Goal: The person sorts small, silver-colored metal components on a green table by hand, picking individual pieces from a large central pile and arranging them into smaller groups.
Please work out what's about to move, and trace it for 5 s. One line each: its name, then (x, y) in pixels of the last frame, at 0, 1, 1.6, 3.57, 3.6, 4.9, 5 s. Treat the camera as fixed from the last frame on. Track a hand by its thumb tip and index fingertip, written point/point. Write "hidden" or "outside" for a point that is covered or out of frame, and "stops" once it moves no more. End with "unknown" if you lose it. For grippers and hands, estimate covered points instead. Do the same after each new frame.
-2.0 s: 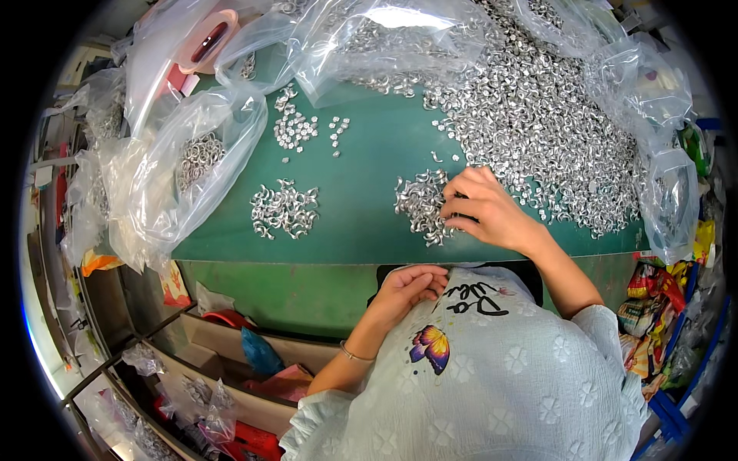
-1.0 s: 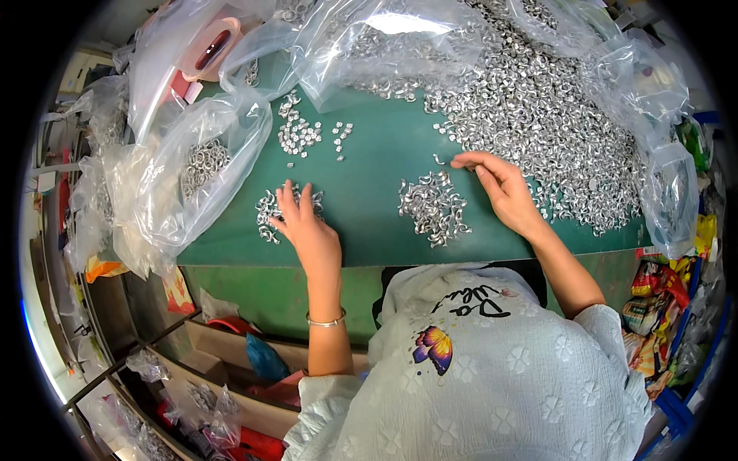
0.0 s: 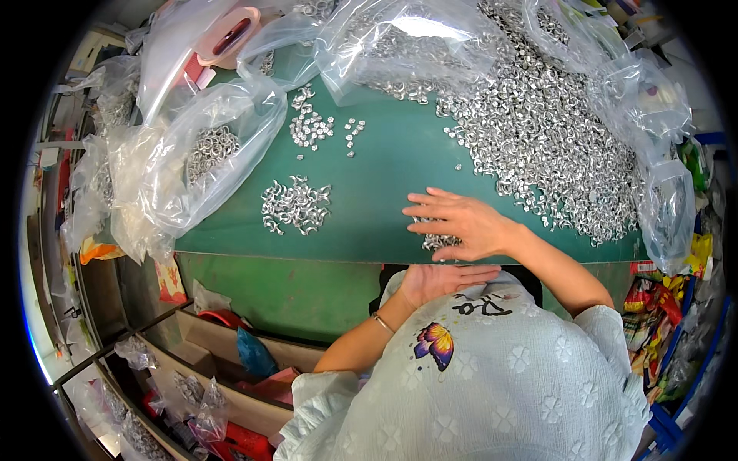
bunch of small silver metal parts: (438, 235) hidden (502, 303) hidden hidden hidden hidden
left hand: (429, 228)/(486, 251) (461, 266)/(470, 273) (480, 252)/(485, 257) (538, 65)/(555, 37) (537, 67)/(556, 43) (473, 143)/(488, 117) (488, 117)/(502, 95)
right hand: (434, 258)/(415, 231) (450, 313)/(438, 306) (513, 244)/(509, 225) (580, 43)/(582, 28) (580, 44)/(580, 28) (496, 152)/(514, 117) (493, 141)/(510, 108)

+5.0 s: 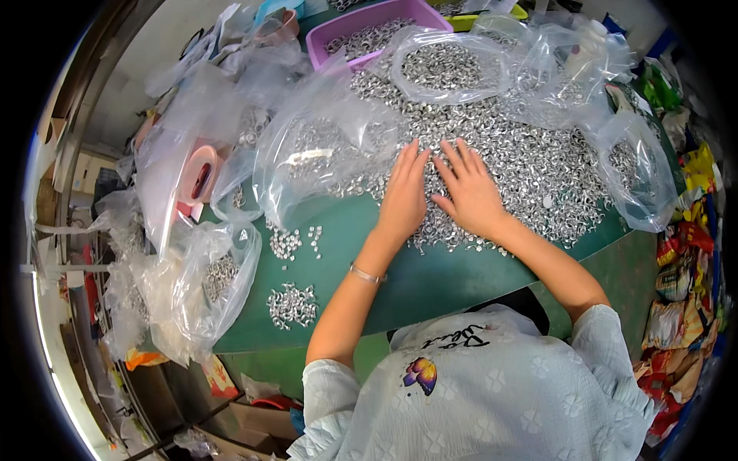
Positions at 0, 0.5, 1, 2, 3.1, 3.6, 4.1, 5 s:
bunch of flat round silver pieces: (286, 243) (286, 243) (286, 243) (286, 243) (306, 239) (307, 240) (309, 261) (320, 269)
left hand: (420, 178)/(424, 151) (431, 142)/(416, 114) (441, 161)/(419, 127) (413, 222)/(403, 197) (308, 240)/(287, 218) (320, 247)/(296, 228) (342, 288)/(332, 274) (309, 281)/(297, 279)
right hand: (434, 196)/(437, 159) (443, 179)/(451, 140) (447, 173)/(450, 137) (413, 204)/(398, 191) (306, 221)/(297, 216) (312, 226)/(302, 222) (315, 251)/(304, 250) (336, 275)/(312, 259)

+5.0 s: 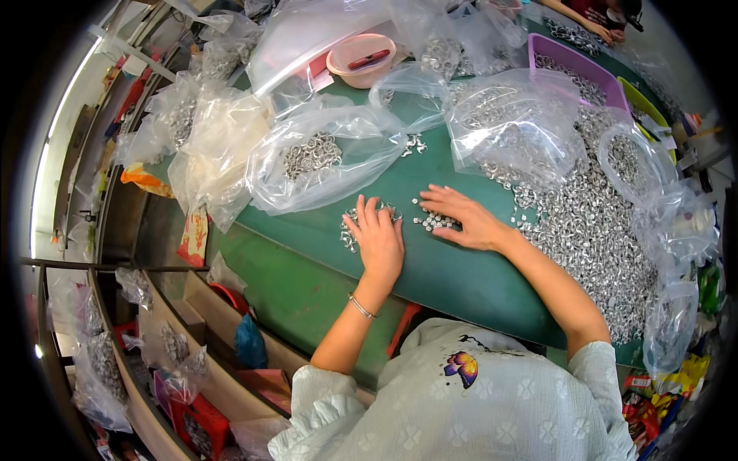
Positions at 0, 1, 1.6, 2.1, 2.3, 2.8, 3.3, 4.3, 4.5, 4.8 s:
bunch of flat round silver pieces: (437, 221) hidden hidden (567, 277) (655, 237) hidden hidden hidden hidden hidden
bunch of curved silver pieces: (366, 226) (366, 226) (366, 226) (366, 226) (366, 226) (366, 226) (366, 226) (395, 253) (396, 258) (398, 281)
left hand: (397, 222)/(390, 212) (442, 281)/(476, 309) (439, 329)/(444, 320) (565, 252)/(567, 261) (657, 221)/(658, 226) (651, 226)/(657, 227) (434, 262)/(432, 239) (388, 297)/(410, 311) (406, 292)/(436, 308) (406, 274)/(443, 309)
right hand: (433, 235)/(420, 206) (442, 323)/(426, 303) (453, 340)/(446, 329) (660, 262)/(665, 244) (660, 284)/(661, 279) (648, 284)/(660, 266) (510, 292)/(522, 252) (392, 253)/(377, 236) (388, 265)/(373, 243) (402, 298)/(385, 279)

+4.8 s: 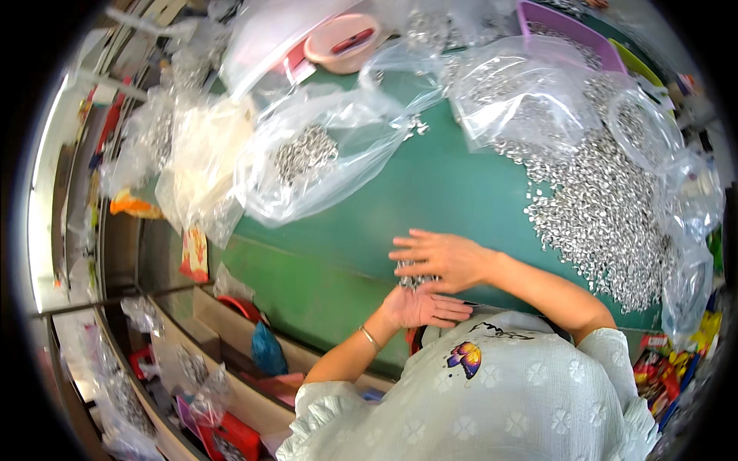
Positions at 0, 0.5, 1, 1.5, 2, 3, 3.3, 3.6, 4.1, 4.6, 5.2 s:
bunch of curved silver pieces: (415, 274) hidden hidden hidden (484, 105) hidden hidden hidden hidden hidden hidden
large clear plastic bag of silver parts: (519, 95) (519, 95) (519, 95) (519, 95) (519, 95) (529, 89) (521, 90) (537, 99) (511, 99) (492, 94) (503, 91)
left hand: (420, 263)/(464, 295) (430, 287)/(452, 293) (453, 324)/(461, 307) (492, 273)/(515, 263) (471, 81)/(494, 80) (505, 136)/(509, 99) (485, 120)/(480, 63) (510, 136)/(521, 95) (453, 64)/(455, 71) (420, 67)/(434, 57) (475, 65)/(467, 59)
right hand: (422, 291)/(401, 274) (432, 330)/(421, 319) (439, 344)/(427, 334) (493, 335)/(478, 321) (505, 112)/(496, 93) (513, 135)/(509, 115) (544, 130)/(541, 99) (573, 124)/(576, 104) (559, 75)/(553, 68) (560, 86)/(546, 88) (529, 112)/(548, 83)

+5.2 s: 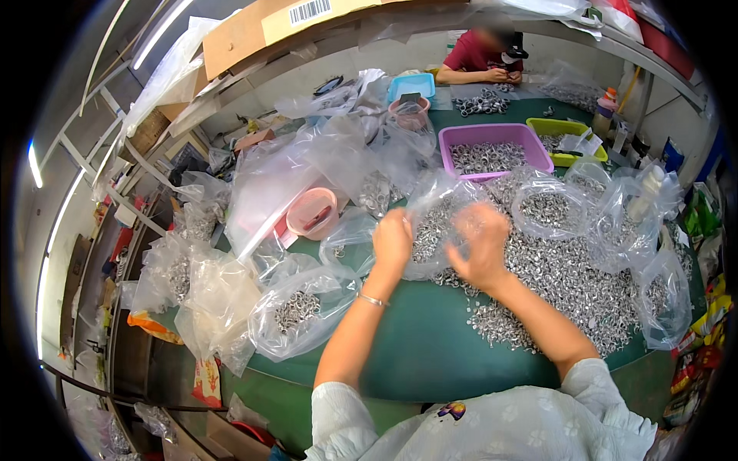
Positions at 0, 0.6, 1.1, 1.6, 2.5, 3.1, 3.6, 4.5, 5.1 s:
left hand: (410, 215)/(404, 210) (468, 300)/(478, 280) (494, 289)/(494, 258) (499, 298)/(506, 267) (422, 320)/(423, 301) (427, 335)/(433, 312) (401, 319)/(412, 292) (486, 361)/(507, 334) (467, 365)/(471, 350)
right hand: (452, 243)/(460, 214) (502, 284)/(509, 254) (504, 333)/(527, 295) (496, 338)/(520, 298) (441, 337)/(439, 303) (476, 327)/(468, 310) (462, 327)/(456, 311) (522, 301)/(514, 290) (512, 349)/(510, 342)

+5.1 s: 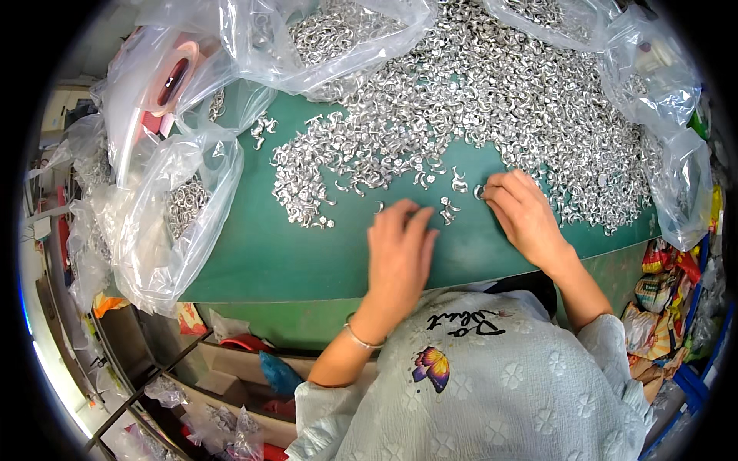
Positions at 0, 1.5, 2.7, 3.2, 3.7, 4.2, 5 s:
left hand: (428, 234)/(430, 212) (457, 255)/(463, 230) (367, 168)/(366, 154) (445, 255)/(456, 237) (394, 201)/(395, 181) (397, 214)/(406, 177) (403, 215)/(430, 178)
right hand: (491, 206)/(488, 196) (480, 202)/(469, 183) (394, 166)/(386, 158) (478, 186)/(475, 171) (469, 204)/(464, 186) (472, 245)/(463, 209) (511, 215)/(509, 190)

